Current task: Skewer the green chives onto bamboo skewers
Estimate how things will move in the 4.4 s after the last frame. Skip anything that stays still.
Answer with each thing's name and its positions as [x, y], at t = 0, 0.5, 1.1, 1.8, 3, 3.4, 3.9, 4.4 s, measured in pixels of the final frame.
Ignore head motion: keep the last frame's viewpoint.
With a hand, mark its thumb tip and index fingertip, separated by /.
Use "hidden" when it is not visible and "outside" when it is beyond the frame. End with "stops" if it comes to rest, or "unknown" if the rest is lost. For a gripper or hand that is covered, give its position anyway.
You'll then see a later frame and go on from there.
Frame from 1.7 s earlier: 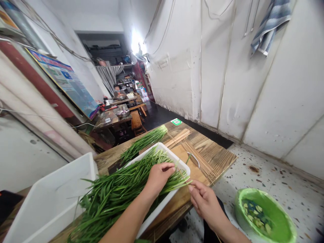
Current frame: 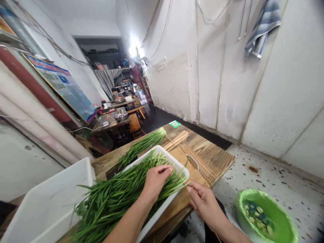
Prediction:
left hand: [173, 168]/[174, 166] [173, 169]/[174, 166] [173, 168]/[174, 166] [172, 169]/[174, 166] [171, 177]/[169, 180] [169, 178]/[168, 180] [168, 171]/[171, 173] [172, 170]/[174, 169]

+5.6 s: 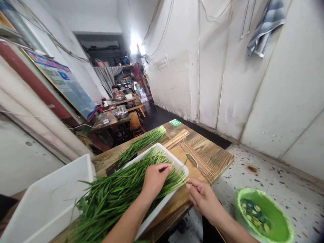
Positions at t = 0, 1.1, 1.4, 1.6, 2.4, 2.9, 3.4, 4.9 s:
green chive stalk: [163, 169] [164, 170] [164, 172] [168, 178] hidden hidden hidden hidden
left hand: [170, 167]/[173, 165] [170, 168]/[173, 166] [171, 170]/[176, 168] [176, 176]/[183, 175] [166, 173]/[167, 176] [168, 167]/[170, 166] [170, 167]/[171, 167] [167, 176]/[168, 180]

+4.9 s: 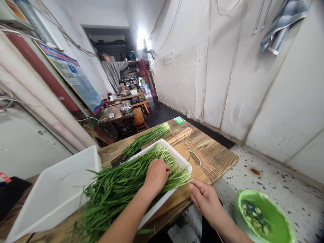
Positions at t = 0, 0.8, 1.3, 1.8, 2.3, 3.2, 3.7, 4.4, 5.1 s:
left hand: [170, 172]/[171, 175] [173, 165]/[175, 162] [173, 165]/[176, 162] [173, 165]/[175, 162] [174, 165]/[176, 163] [173, 171]/[172, 174] [170, 171]/[169, 173] [168, 167]/[169, 169] [169, 162]/[168, 168]
right hand: [189, 183]/[182, 185] [188, 181]/[189, 189] [187, 182]/[189, 191] [188, 181]/[189, 191] [188, 182]/[191, 191] [190, 184]/[184, 187] stops

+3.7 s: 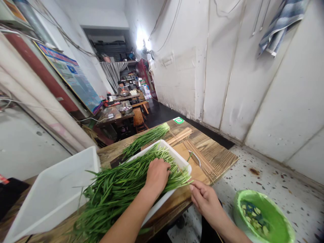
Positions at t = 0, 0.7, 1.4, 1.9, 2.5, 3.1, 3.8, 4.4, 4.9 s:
left hand: [170, 171]/[168, 174] [168, 167]/[168, 169] [169, 163]/[168, 168] [168, 167]/[167, 172] [170, 163]/[174, 162] stops

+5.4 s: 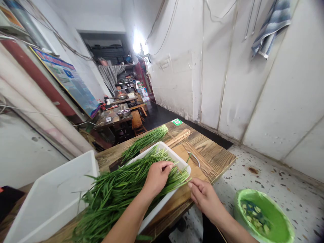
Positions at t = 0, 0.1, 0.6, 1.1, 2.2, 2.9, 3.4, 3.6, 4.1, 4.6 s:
left hand: [171, 166]/[176, 163] [171, 166]/[176, 163] [172, 167]/[177, 165] [165, 162]/[165, 165] [167, 167]/[163, 171] [171, 165]/[173, 163] [170, 166]/[173, 163] stops
right hand: [187, 182]/[188, 190] [187, 181]/[189, 191] [187, 180]/[187, 190] [186, 180]/[182, 184] [186, 180]/[186, 188] [185, 180]/[181, 185] [186, 182]/[183, 187] [186, 181]/[180, 185] [186, 182]/[181, 187] [186, 182]/[182, 188]

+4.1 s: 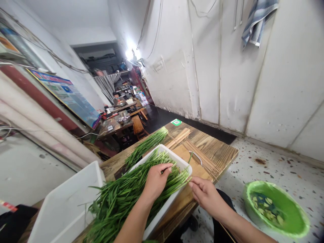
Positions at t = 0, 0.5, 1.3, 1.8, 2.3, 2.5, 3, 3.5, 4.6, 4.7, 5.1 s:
green chive stalk: [164, 170] [164, 170] [164, 170] [168, 176] hidden hidden hidden hidden hidden hidden hidden
left hand: [170, 168]/[174, 165] [170, 169]/[174, 165] [170, 169]/[175, 165] [171, 174]/[178, 170] [168, 171]/[165, 176] [167, 172]/[167, 177] [172, 167]/[174, 165] stops
right hand: [188, 183]/[183, 188] [187, 183]/[184, 189] [187, 182]/[189, 191] [187, 182]/[189, 190] [188, 183]/[188, 191] [188, 183]/[190, 192] [187, 181]/[191, 189] stops

